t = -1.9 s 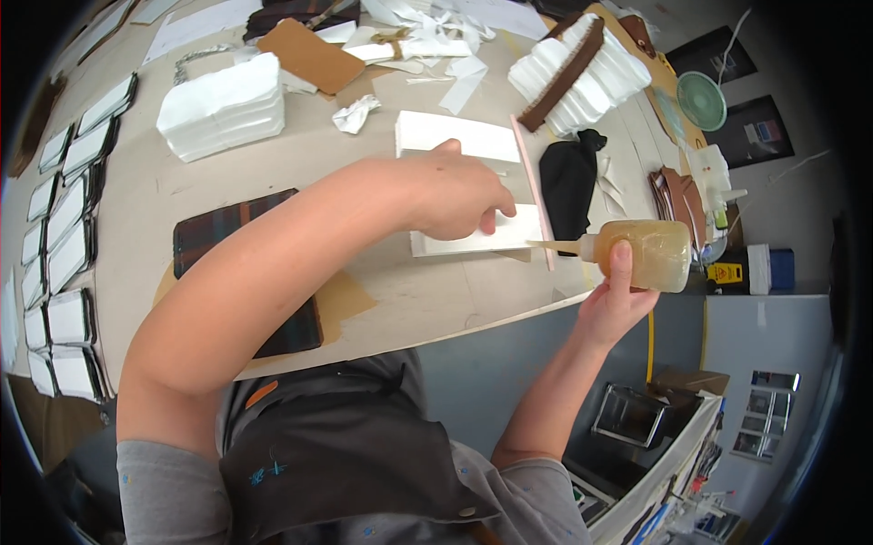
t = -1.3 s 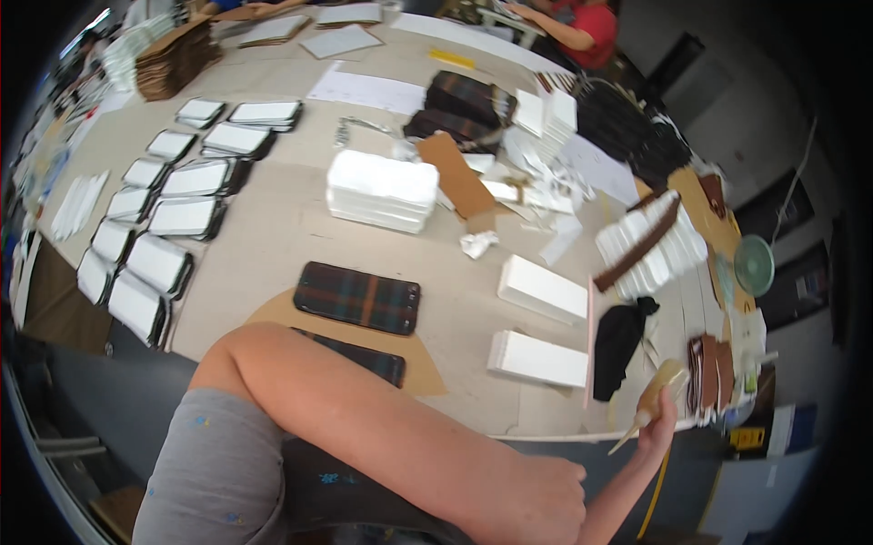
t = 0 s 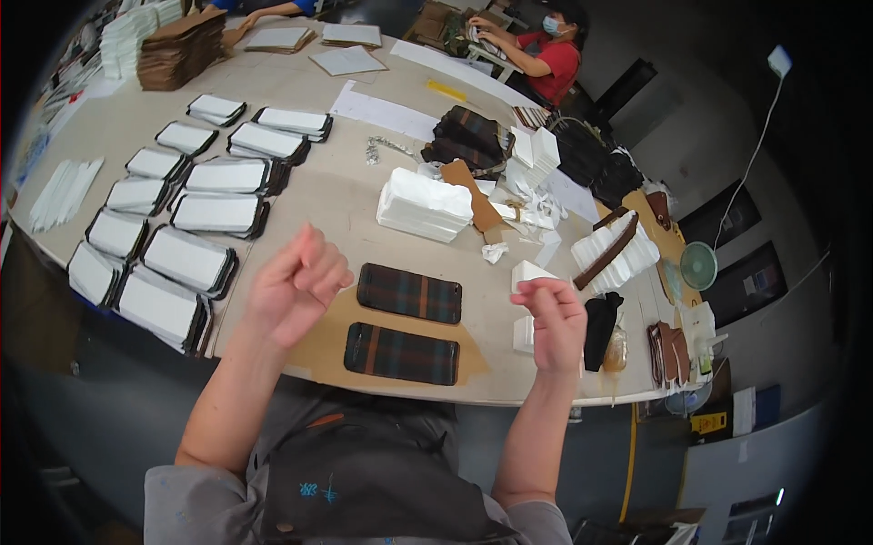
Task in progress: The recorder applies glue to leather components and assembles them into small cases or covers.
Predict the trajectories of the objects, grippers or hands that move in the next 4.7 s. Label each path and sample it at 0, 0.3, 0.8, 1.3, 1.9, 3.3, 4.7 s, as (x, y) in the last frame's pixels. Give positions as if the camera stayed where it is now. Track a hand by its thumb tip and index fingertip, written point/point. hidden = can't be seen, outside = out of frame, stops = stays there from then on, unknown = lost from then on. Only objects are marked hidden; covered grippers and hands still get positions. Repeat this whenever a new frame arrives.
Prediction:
thin white lining sheet: hidden hidden hidden (428, 191) (438, 197) (424, 273) (410, 296)
left hand: (284, 226)/(314, 241) (337, 293)/(333, 297) (454, 204)/(448, 199) (441, 197)/(436, 200) (438, 189)/(437, 189) (397, 268)/(391, 264) (375, 296)/(361, 292)
right hand: (546, 295)/(535, 283) (493, 297)/(497, 290) (481, 238)/(490, 217) (469, 220)/(469, 201) (459, 211)/(458, 199) (441, 283)/(446, 270) (426, 312)/(436, 283)

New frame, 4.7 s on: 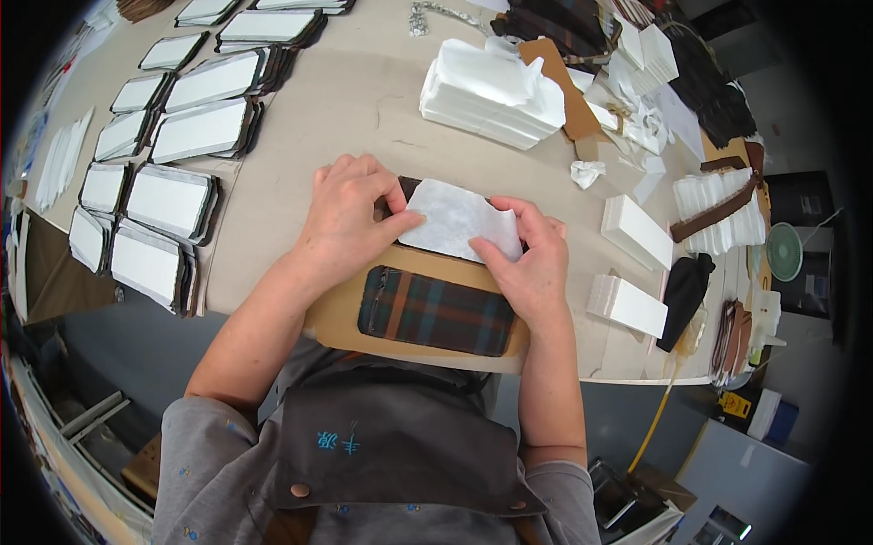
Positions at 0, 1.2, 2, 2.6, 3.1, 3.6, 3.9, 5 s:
left hand: (408, 221)/(388, 217) (423, 241)/(440, 208) (457, 239)/(464, 231) (453, 245)/(480, 225) (455, 247)/(474, 219) (404, 232)/(422, 216) (386, 205)/(403, 188) (448, 282)/(445, 214)
right hand: (480, 244)/(497, 207) (480, 243)/(495, 209) (483, 243)/(502, 205) (549, 225)/(565, 200) (498, 246)/(495, 229) (503, 249)/(492, 225) (505, 240)/(499, 215) (519, 235)/(510, 215)

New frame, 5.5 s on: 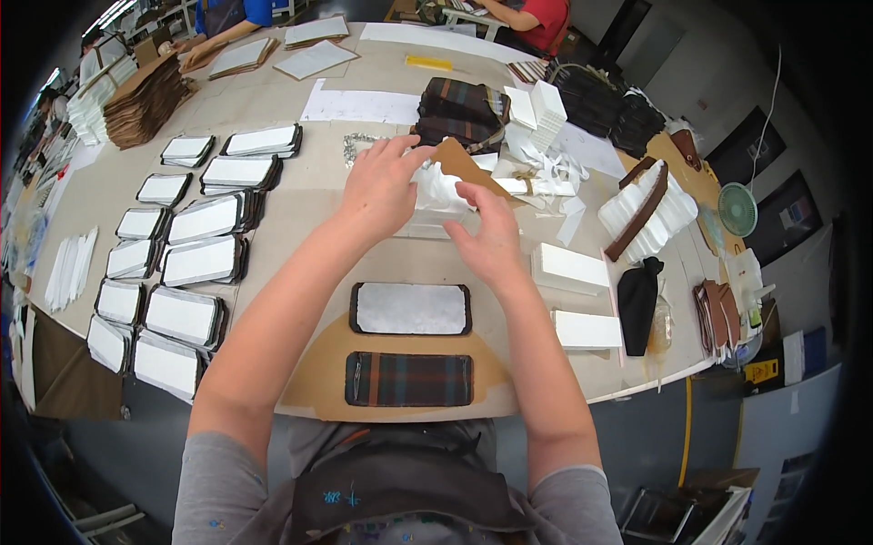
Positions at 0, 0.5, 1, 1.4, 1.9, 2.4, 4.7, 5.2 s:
thin white lining sheet: (434, 184) (356, 133) (403, 259) (425, 343) (415, 368) (415, 375) (409, 377) (416, 374)
left hand: (411, 184)/(423, 151) (333, 128)/(342, 133) (386, 230)/(383, 230) (391, 347)/(389, 325) (368, 362)/(352, 367) (371, 373)/(352, 373) (351, 390)/(352, 384) (325, 375)/(332, 359)
right hand: (450, 221)/(462, 187) (414, 217)/(441, 185) (384, 307)/(429, 189) (451, 333)/(455, 316) (446, 371)/(452, 342) (445, 378)/(451, 355) stops

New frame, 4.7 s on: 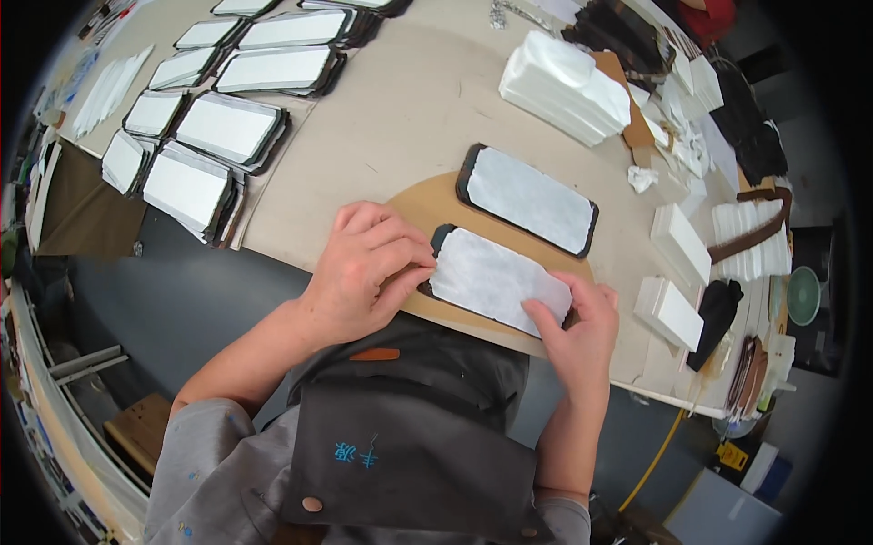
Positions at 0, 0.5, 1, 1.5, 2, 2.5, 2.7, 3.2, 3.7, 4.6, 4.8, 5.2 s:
thin white lining sheet: (498, 279) (502, 283) (478, 283) (468, 278) (462, 278) (465, 276) (465, 277) (490, 280) (487, 280) (488, 281) stops
left hand: (419, 271)/(426, 264) (393, 242)/(413, 222) (475, 301)/(514, 285) (482, 301)/(526, 289) (492, 311)/(544, 299) (488, 309)/(546, 311) (485, 306)/(539, 305) (457, 292)/(491, 291) (417, 266)/(439, 256) (424, 268)/(447, 249) (426, 270)/(457, 245) (469, 345)/(493, 267)
right hand: (532, 304)/(549, 280) (532, 304)/(550, 279) (532, 306)/(552, 272) (571, 310)/(585, 279) (567, 299)/(578, 275) (562, 308)/(583, 269) (554, 319)/(574, 281) (553, 326)/(552, 316) (487, 283)/(486, 256) (486, 298)/(495, 255) (527, 312)/(541, 272) (529, 316)/(535, 287)

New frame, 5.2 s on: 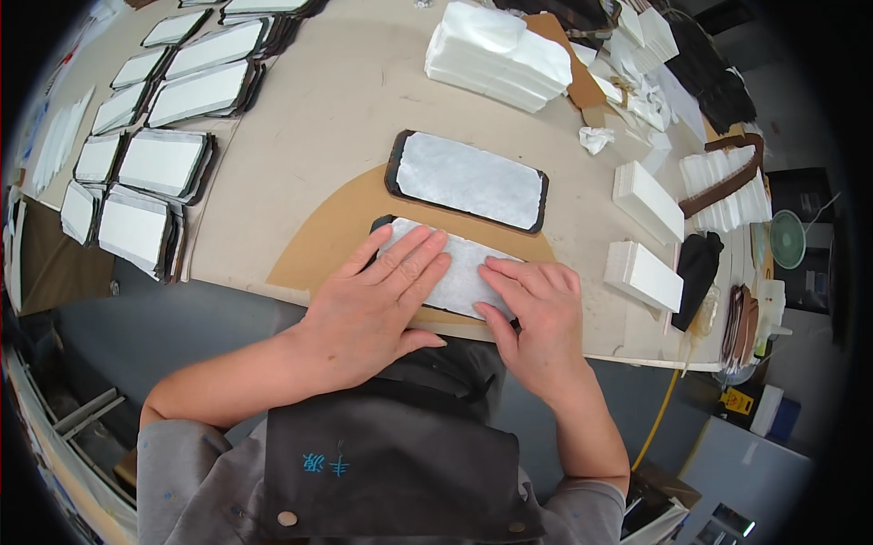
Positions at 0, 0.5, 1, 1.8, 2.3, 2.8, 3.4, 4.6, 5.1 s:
thin white lining sheet: (457, 272) (434, 263) (445, 271) (453, 279) stops
white rectangular card strip: (653, 277) (653, 277) (653, 277) (653, 277) (645, 272) (648, 274) (664, 275) (584, 177) (472, 176)
left hand: (431, 342)/(444, 259) (467, 309)/(495, 279) (471, 304)/(489, 270) (563, 188)/(583, 169) (624, 290)/(642, 241) (634, 284)/(644, 247) (639, 282)/(651, 244) (553, 241)/(546, 134) (392, 184)/(402, 143)
right hand: (490, 305)/(492, 274) (522, 293)/(524, 270) (519, 309)/(519, 301) (659, 289)/(668, 285) (678, 309)/(678, 292) (675, 311)/(677, 294) (695, 317)/(701, 295) (583, 211)/(587, 153) (477, 211)/(483, 162)

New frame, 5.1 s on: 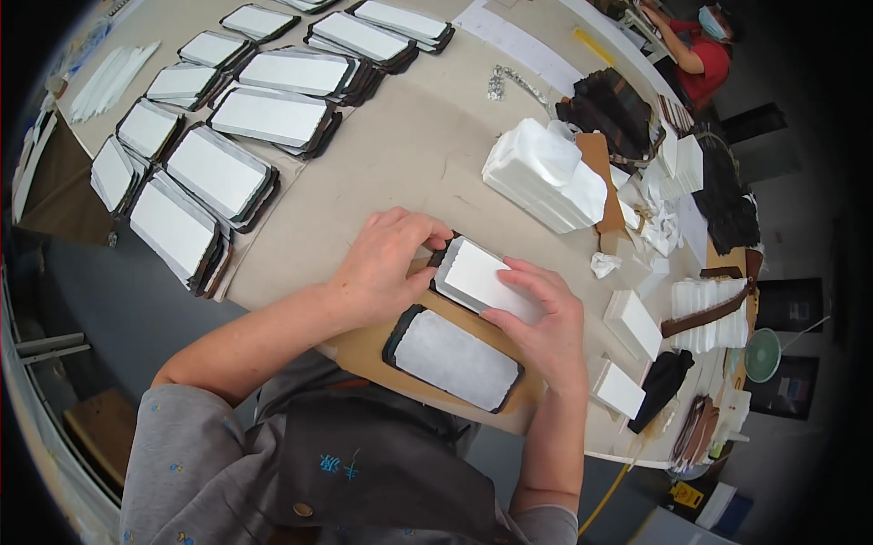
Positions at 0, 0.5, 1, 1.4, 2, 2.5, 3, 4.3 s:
left hand: (426, 271)/(445, 240) (424, 275)/(450, 242) (425, 277)/(457, 249) (411, 264)/(449, 237) (440, 281)/(455, 272) (432, 279)/(451, 268) (464, 294)/(479, 276) (497, 314)/(531, 307)
right hand: (490, 313)/(507, 275) (480, 310)/(496, 271) (480, 311)/(496, 272) (481, 311)/(494, 272) (486, 309)/(501, 270) (548, 315)/(553, 304) (534, 314)/(541, 301) (535, 321)/(542, 303)

